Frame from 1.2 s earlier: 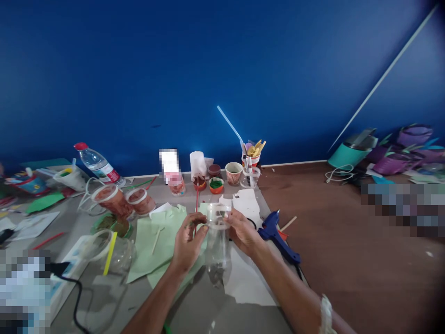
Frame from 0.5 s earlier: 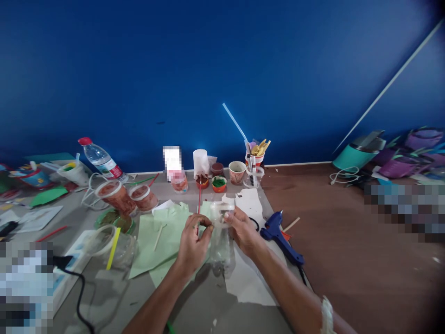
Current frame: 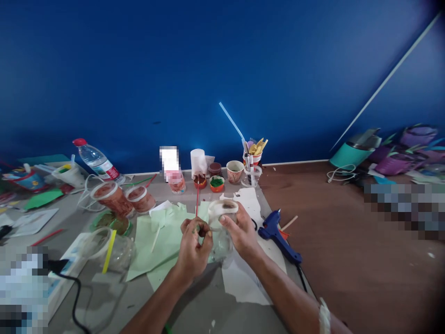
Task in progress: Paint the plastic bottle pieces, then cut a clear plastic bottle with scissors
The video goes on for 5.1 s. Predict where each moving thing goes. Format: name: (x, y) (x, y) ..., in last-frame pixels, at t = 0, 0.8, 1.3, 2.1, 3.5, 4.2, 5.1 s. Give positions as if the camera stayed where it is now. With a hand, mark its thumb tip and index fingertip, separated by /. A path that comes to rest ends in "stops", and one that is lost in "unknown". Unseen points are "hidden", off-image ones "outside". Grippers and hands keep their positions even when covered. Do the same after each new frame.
clear cut plastic bottle: (221, 228) (224, 226) (219, 222) (212, 217) (201, 218) (216, 231) (212, 231)
left hand: (207, 231)/(207, 237) (205, 228)/(211, 214) unknown
right hand: (222, 215)/(222, 203) (242, 203)/(229, 201) (231, 208)/(227, 196) (222, 222)/(229, 232) (236, 207)/(223, 210) (228, 214)/(233, 227) (233, 206)/(236, 218)

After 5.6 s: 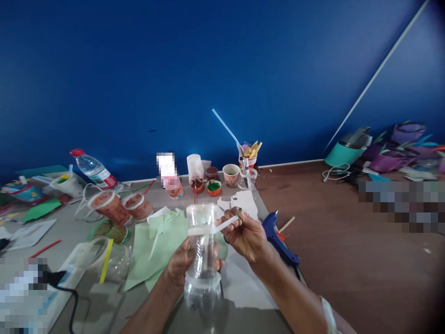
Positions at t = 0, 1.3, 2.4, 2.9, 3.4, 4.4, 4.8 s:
clear cut plastic bottle: (202, 252) (213, 279) (192, 246) (212, 224) (207, 236) (171, 233) (180, 232)
white tape backing strip: (227, 223) (229, 218) hidden hidden hidden (237, 203) (231, 205)
left hand: (193, 257)/(208, 249) (186, 307)/(224, 273) (178, 239)/(207, 246) (201, 245)/(203, 213) (209, 240)/(211, 230) (154, 223)/(180, 209) (169, 222)/(196, 212)
right hand: (239, 212)/(243, 223) (237, 197)/(241, 208) (212, 240)/(210, 242) (221, 222)/(224, 228) (219, 228)/(223, 237) (251, 197)/(252, 204) (245, 197)/(227, 209)

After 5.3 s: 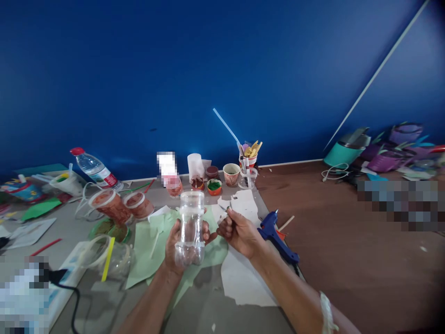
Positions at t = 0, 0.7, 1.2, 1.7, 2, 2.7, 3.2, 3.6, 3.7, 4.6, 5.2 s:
clear cut plastic bottle: (191, 227) (193, 228) (192, 227) (193, 227) (193, 229) (201, 244) (243, 292) (229, 256) (215, 245) (193, 232) (197, 230)
white tape backing strip: (226, 212) (220, 223) (227, 211) (226, 222) (230, 227) (224, 226) (228, 228) (231, 229) (232, 229) (224, 210) (223, 216)
left hand: (182, 219)/(203, 213) (183, 221)/(200, 218) (184, 220)/(202, 216) (183, 221)/(201, 216) (183, 224)/(204, 222) (190, 245)/(214, 236) (234, 302)/(263, 289) (223, 263)/(240, 247) (208, 240)/(222, 232) (181, 226)/(205, 207) (184, 228)/(207, 220)
right hand: (228, 208)/(231, 224) (225, 220)/(220, 213) (231, 209)/(223, 213) (225, 214)/(217, 209) (228, 215)/(221, 203) (236, 207)/(227, 204) (233, 209)/(226, 207) (231, 207)/(224, 208) (237, 201)/(227, 207) (228, 209)/(229, 212) (234, 208)/(225, 216)

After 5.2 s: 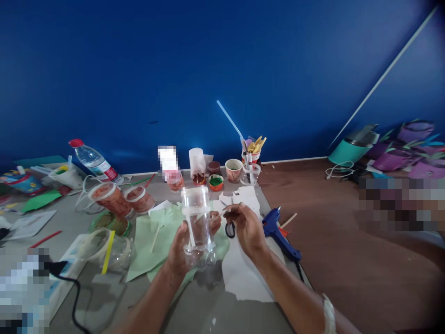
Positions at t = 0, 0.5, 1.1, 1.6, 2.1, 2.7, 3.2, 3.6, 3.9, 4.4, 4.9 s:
clear cut plastic bottle: (198, 225) (236, 276) (259, 291) (242, 271) (251, 283) (212, 243) (253, 276) (209, 239) (221, 253) (280, 313) (201, 221)
white tape backing strip: (225, 212) hidden hidden hidden hidden (239, 223) (236, 219) (233, 216) (241, 227) (261, 252) (289, 290)
left hand: (186, 223)/(209, 215) (217, 280)/(254, 253) (253, 331)/(262, 259) (234, 292)/(249, 250) (247, 312)/(258, 253) (200, 240)/(227, 244) (251, 307)/(252, 248) (196, 232)/(219, 231) (207, 254)/(234, 246) outside/(276, 275) (192, 219)/(211, 219)

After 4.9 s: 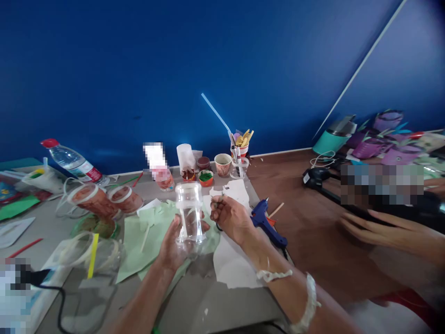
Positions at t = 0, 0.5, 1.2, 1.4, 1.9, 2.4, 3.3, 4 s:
clear cut plastic bottle: (190, 217) (196, 222) (195, 224) (195, 222) (194, 218) (197, 214) (207, 208) (211, 208)
white tape backing strip: (274, 275) (273, 281) (272, 288) (272, 289) (269, 288) (267, 288) (268, 283) (263, 288)
left hand: (179, 216)/(200, 215) (185, 216)/(204, 218) (184, 216)/(206, 220) (182, 214)/(204, 219) (185, 213)/(192, 208) (181, 213)/(198, 209) (200, 229)/(196, 216) (201, 224)/(201, 228)
right hand: (222, 195)/(217, 201) (210, 208)/(212, 204) (211, 211)/(212, 211) (211, 210)/(214, 212) (212, 204)/(212, 212) (199, 218)/(201, 219) (210, 209)/(208, 203) (208, 212)/(213, 199)

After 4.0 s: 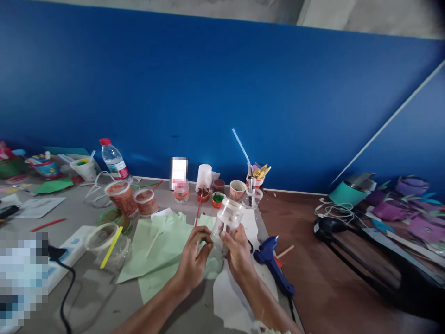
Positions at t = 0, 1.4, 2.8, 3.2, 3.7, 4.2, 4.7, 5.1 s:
clear cut plastic bottle: (225, 228) (240, 225) (220, 231) (221, 231) (219, 233) (221, 232) (229, 226) (228, 226)
white tape backing strip: (268, 329) (282, 315) (270, 332) (268, 332) outside outside (270, 328) (269, 326)
left hand: (212, 241)/(211, 246) (184, 220)/(183, 224) (199, 226)/(199, 220) (196, 225)/(198, 231) (199, 228)/(201, 233) (199, 226)/(199, 224) (225, 270)/(228, 246) (232, 271)/(237, 281)
right hand: (222, 231)/(227, 220) (247, 220)/(231, 220) (217, 234)/(220, 218) (216, 234)/(222, 216) (213, 238)/(224, 216) (215, 236)/(225, 217) (225, 225)/(229, 224) (224, 226)/(229, 227)

